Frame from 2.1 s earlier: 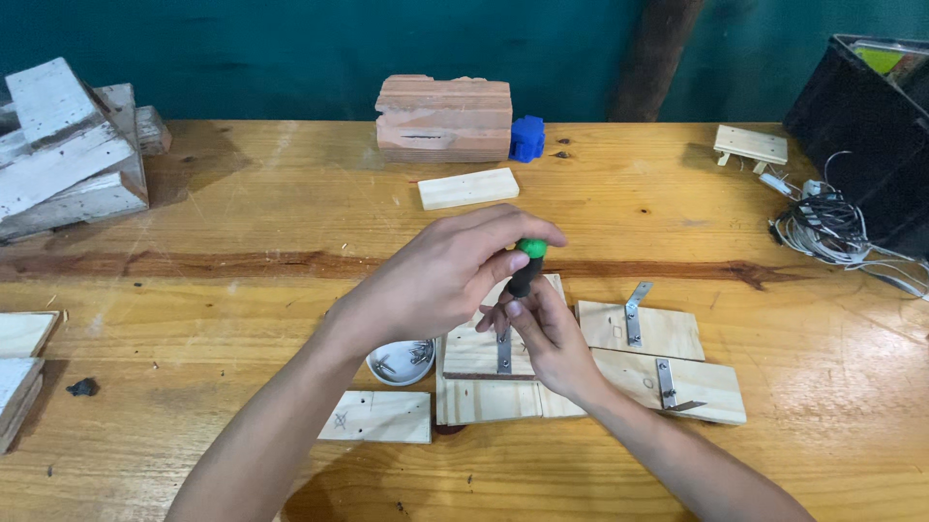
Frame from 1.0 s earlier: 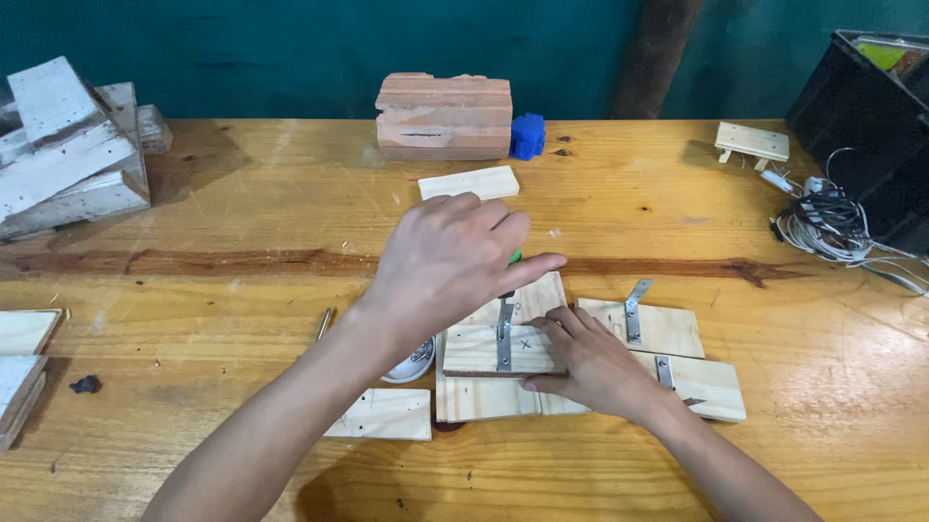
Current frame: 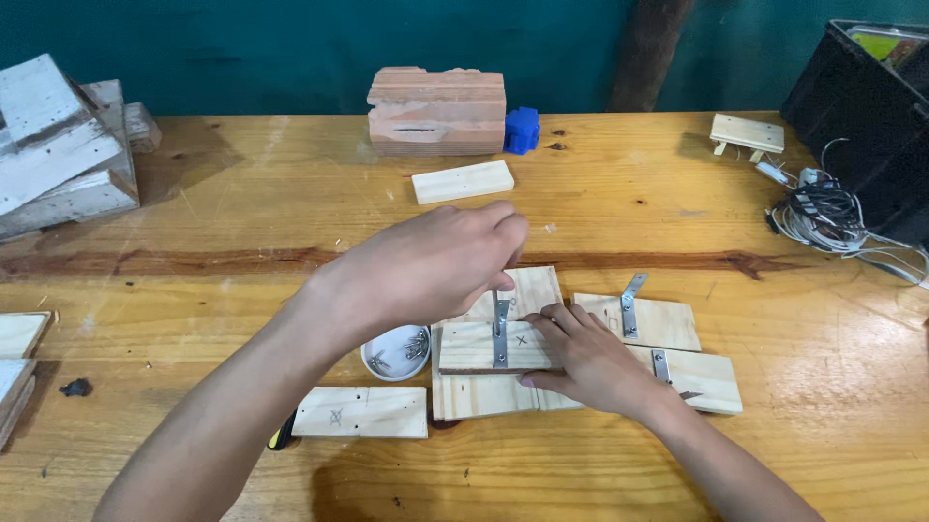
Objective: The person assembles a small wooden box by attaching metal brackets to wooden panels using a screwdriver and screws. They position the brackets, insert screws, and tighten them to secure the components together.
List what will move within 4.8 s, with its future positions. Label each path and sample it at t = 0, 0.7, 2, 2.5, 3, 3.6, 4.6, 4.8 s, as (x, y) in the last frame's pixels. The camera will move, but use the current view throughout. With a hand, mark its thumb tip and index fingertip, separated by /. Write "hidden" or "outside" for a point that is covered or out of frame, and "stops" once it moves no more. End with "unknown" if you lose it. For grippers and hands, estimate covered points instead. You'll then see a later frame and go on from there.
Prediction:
green and black handled screwdriver: (493, 284) (502, 278) (502, 280) (503, 287) (499, 270) (504, 270) (503, 275) (503, 260)
left hand: (506, 287)/(496, 264) (465, 253)/(512, 255) (521, 284)/(502, 268) (555, 266)/(529, 215) (531, 257)/(497, 224) (504, 268)/(518, 242) (533, 265)/(508, 221) (526, 267)/(520, 219)

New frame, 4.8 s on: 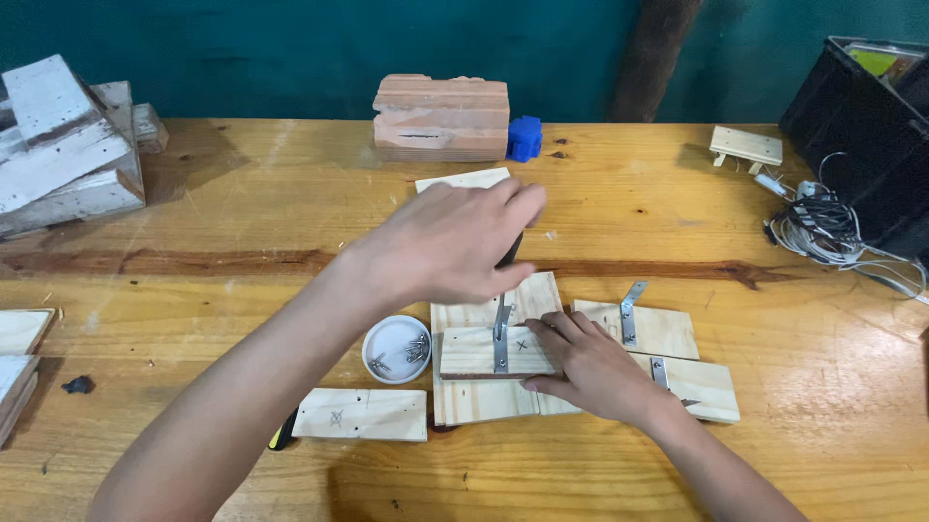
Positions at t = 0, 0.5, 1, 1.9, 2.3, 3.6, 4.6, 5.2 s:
green and black handled screwdriver: (505, 267) (504, 278) (502, 273) (506, 272) (503, 269) (509, 274) (502, 275) (377, 288)
left hand: (528, 274)/(522, 227) (538, 277)/(492, 235) (534, 261)/(506, 228) (527, 272)/(515, 235) (529, 275)/(526, 237) (505, 269)/(526, 244) (523, 268)/(511, 245) (376, 263)/(368, 257)
right hand: (528, 384)/(530, 325) (530, 386)/(530, 326) (529, 385)/(531, 327) (529, 384)/(530, 327) (529, 387)/(530, 327) (530, 385)/(530, 326) (528, 378)/(530, 325) (504, 343)/(509, 336)

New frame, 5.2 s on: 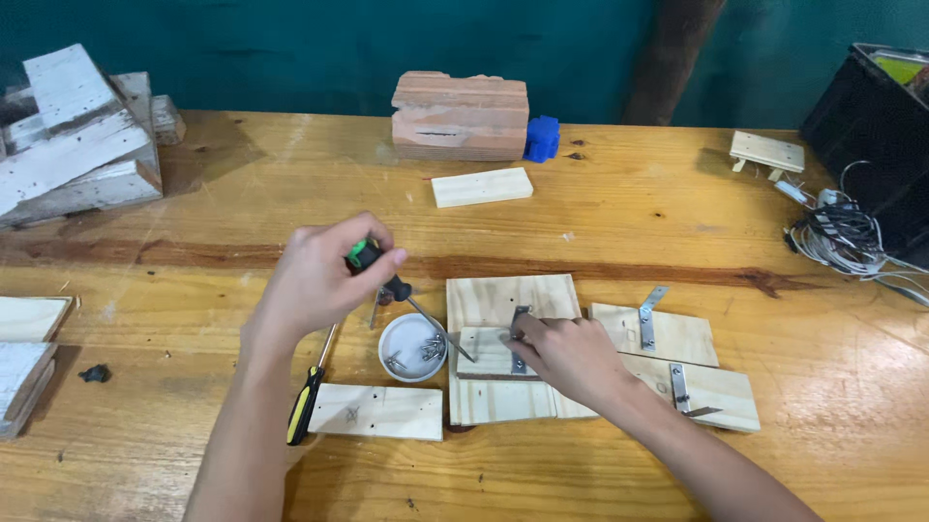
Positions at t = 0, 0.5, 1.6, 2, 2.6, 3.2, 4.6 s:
green and black handled screwdriver: (398, 289) (364, 297) (351, 308) (464, 286) (499, 295) (516, 296) (524, 292)
left hand: (398, 263)/(390, 258) (357, 256)/(351, 262) (349, 263)/(339, 270) (472, 250)/(458, 245) (526, 266)/(494, 257) (536, 298)/(517, 259) (544, 294)/(526, 250)
right hand: (520, 347)/(525, 339) (530, 343)/(513, 335) (522, 356)/(526, 351) (537, 386)/(537, 328) (535, 385)/(538, 328) (537, 385)/(539, 328) (542, 388)/(542, 334)

